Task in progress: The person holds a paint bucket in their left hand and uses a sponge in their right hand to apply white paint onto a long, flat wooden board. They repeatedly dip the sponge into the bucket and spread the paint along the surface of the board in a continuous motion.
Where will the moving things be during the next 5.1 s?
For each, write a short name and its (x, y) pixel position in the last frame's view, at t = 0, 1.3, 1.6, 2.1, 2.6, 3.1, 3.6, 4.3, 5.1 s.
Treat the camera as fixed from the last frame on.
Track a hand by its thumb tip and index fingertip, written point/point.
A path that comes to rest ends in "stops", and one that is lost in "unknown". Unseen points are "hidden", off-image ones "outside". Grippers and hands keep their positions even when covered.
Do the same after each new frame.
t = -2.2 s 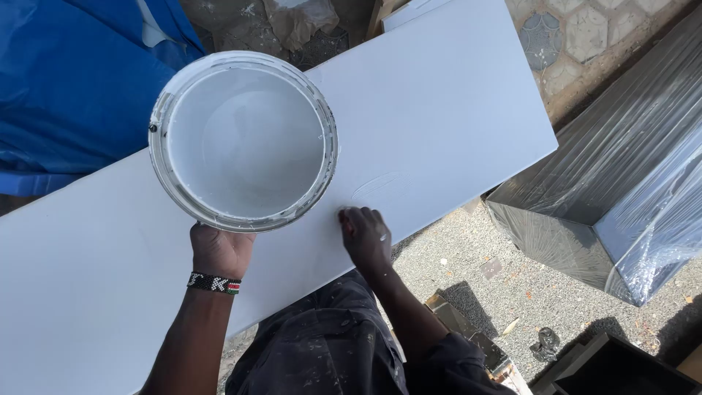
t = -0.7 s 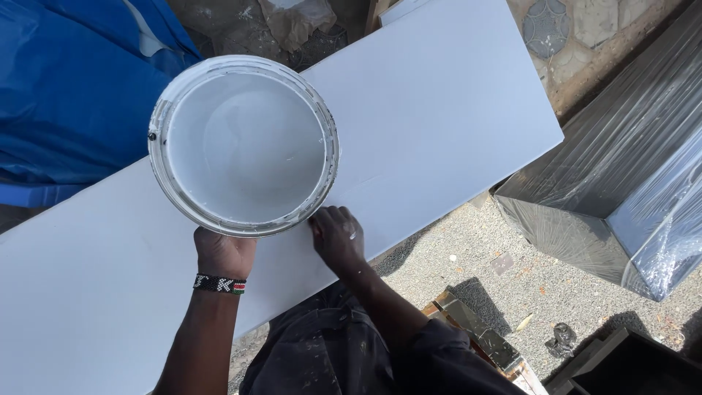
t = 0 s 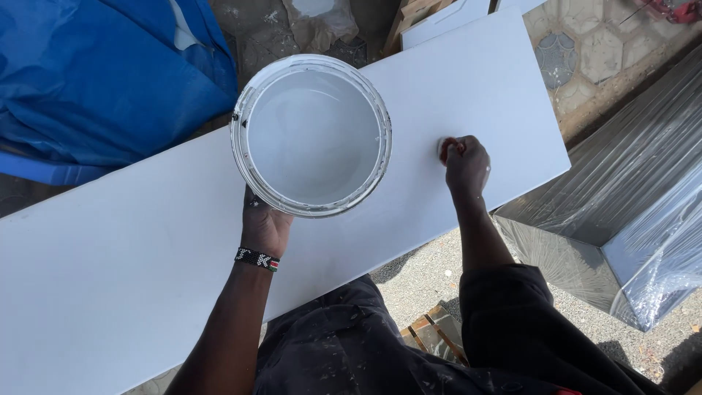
open white paint can: (310, 135) (372, 200) (369, 195) (358, 190) (357, 166) (311, 86) (305, 84) (282, 74) (288, 69)
orange paint-soaked sponge: (446, 149) (342, 216) (370, 238) (366, 244) (415, 212) (396, 168) (338, 197) (449, 156) (374, 172)
left hand: (281, 184)/(264, 158) (316, 236)/(301, 182) (316, 232)/(301, 181) (306, 222)/(285, 171) (308, 205)/(286, 157) (282, 148)/(257, 118) (274, 143)/(259, 116) (263, 131)/(261, 105) (262, 123)/(260, 100)
right hand: (452, 149)/(453, 149) (342, 220)/(343, 200) (371, 236)/(361, 217) (366, 231)/(351, 231) (414, 239)/(416, 204) (394, 166)/(398, 160) (338, 203)/(339, 200) (450, 152)/(451, 153) (375, 176)/(378, 176)

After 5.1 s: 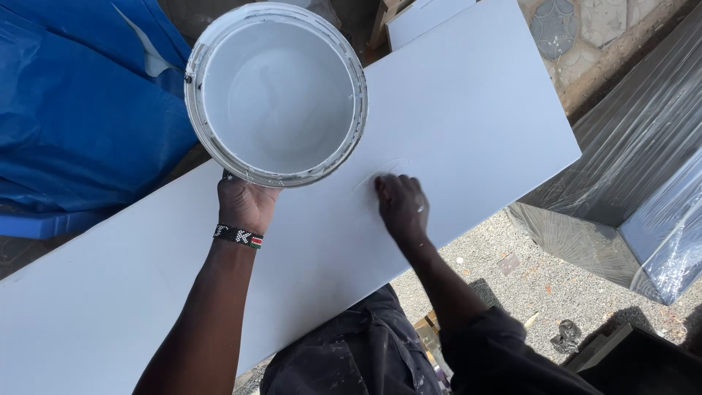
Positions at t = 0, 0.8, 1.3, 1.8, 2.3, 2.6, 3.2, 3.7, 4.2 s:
open white paint can: (275, 95) (281, 80) (275, 75) (268, 83) (312, 130) (342, 166) (359, 189) (349, 180) (331, 172)
orange paint-soaked sponge: (380, 183) (281, 227) (287, 211) (260, 233) (380, 194) (313, 208) (329, 224) (357, 236) (385, 218)
left hand: (255, 158)/(250, 131) (255, 142)/(242, 124) (249, 140)/(232, 117) (237, 151)/(210, 120) (262, 202)/(242, 153) (285, 226)/(254, 165) (298, 239)/(270, 181) (295, 225)/(262, 172) (288, 223)/(260, 171)
right hand: (380, 187)/(384, 187) (281, 227)/(283, 224) (290, 219)/(288, 212) (261, 224)/(263, 225) (376, 187)/(365, 165) (318, 206)/(313, 191) (324, 218)/(324, 205) (365, 227)/(341, 216) (385, 198)/(362, 195)

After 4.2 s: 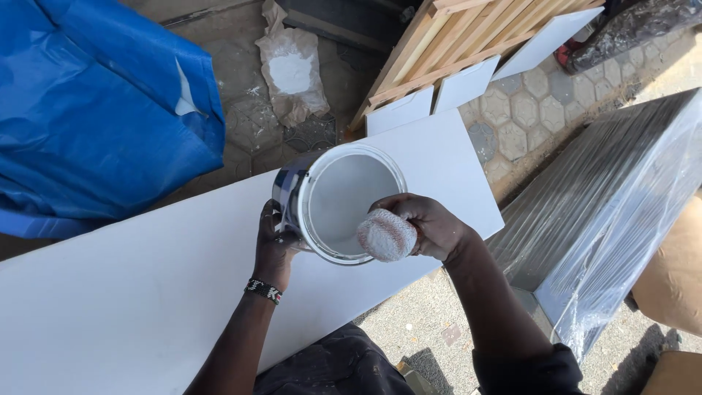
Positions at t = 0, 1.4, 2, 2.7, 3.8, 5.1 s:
open white paint can: (341, 204) (272, 134) (269, 133) (273, 131) (274, 133) (298, 186)
orange paint-soaked sponge: (387, 235) (341, 208) (265, 244) (381, 186) (369, 172) (324, 208)
left hand: (303, 238)/(281, 197) (269, 186)/(256, 153) (261, 183)/(252, 161) (258, 179)/(244, 157) (251, 176)/(228, 158) (261, 237)/(234, 204)
right hand: (389, 220)/(372, 217) (343, 210)/(342, 215) (266, 250)/(267, 244) (385, 184)/(384, 183) (370, 171)/(371, 171) (321, 212)/(321, 192)

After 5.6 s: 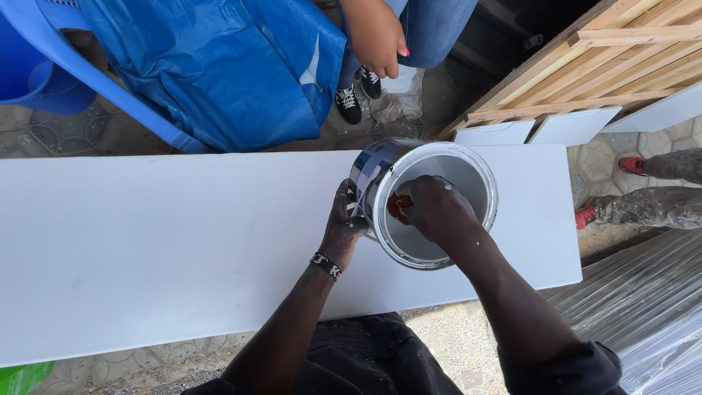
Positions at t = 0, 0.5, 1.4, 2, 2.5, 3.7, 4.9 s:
open white paint can: (424, 202) (421, 204) (410, 197) (347, 129) (340, 118) (356, 97) (333, 134)
orange paint-soaked sponge: (399, 207) (423, 224) (448, 224) (432, 168) (372, 181) (427, 165) (460, 143)
left hand: (369, 223)/(356, 178) (368, 226)/(354, 181) (363, 219)/(346, 181) (328, 166)/(312, 147) (329, 156)/(312, 132) (344, 137)/(331, 119) (316, 164)/(316, 165)
right hand: (406, 209)/(401, 196) (429, 217)/(418, 205) (450, 209)/(433, 216) (436, 166)/(437, 166) (374, 179)/(375, 177) (427, 171)/(426, 166) (460, 141)/(457, 146)

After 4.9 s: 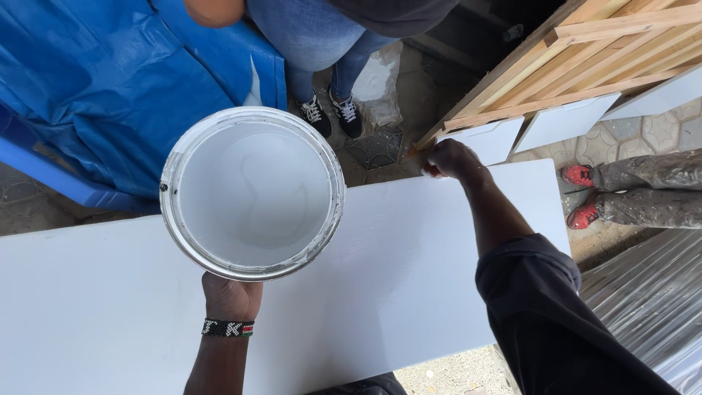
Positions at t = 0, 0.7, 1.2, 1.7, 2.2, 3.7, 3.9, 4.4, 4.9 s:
open white paint can: (252, 194) (111, 273) (167, 316) (215, 360) outside outside outside outside (172, 364)
orange paint-soaked sponge: (430, 168) (238, 234) (325, 356) outside outside outside outside outside outside
left hand: (231, 237)/(232, 237) (68, 343)/(77, 288) (121, 381)/(132, 330) outside/(159, 368) outside/(132, 388) outside outside outside outside/(116, 375)
right hand: (429, 166)/(427, 171) (231, 234)/(232, 231) (340, 359)/(333, 359) outside outside outside outside outside outside

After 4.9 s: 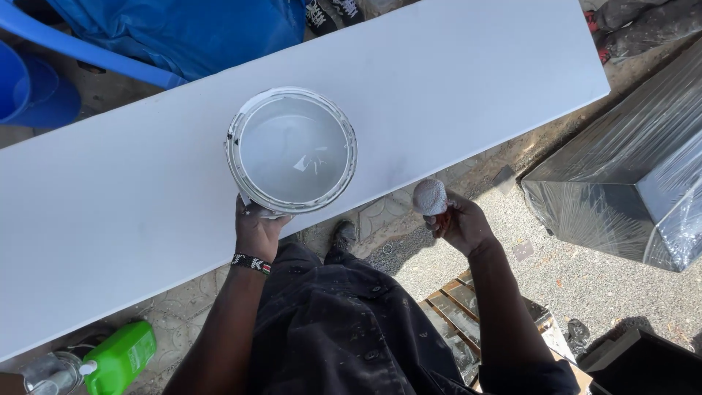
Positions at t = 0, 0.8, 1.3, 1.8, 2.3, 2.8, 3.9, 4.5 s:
open white paint can: (292, 150) (276, 135) (276, 117) (298, 112) (325, 98) (322, 78) (326, 63) (330, 73)
orange paint-soaked sponge: (431, 201) (371, 188) (360, 178) (431, 155) (417, 166) (397, 163) (420, 136) (445, 140)
left hand: (274, 202)/(251, 172) (248, 176)/(235, 148) (253, 165)/(240, 141) (271, 153)/(262, 128) (291, 139)/(286, 115) (290, 124)/(283, 107) (292, 105)/(291, 90) (295, 115)/(304, 99)
right hand: (443, 201)/(433, 199) (379, 190)/(373, 191) (361, 182)/(364, 174) (432, 152)/(436, 149) (419, 167)/(420, 162) (397, 164)/(399, 162) (426, 136)/(426, 132) (457, 142)/(450, 144)

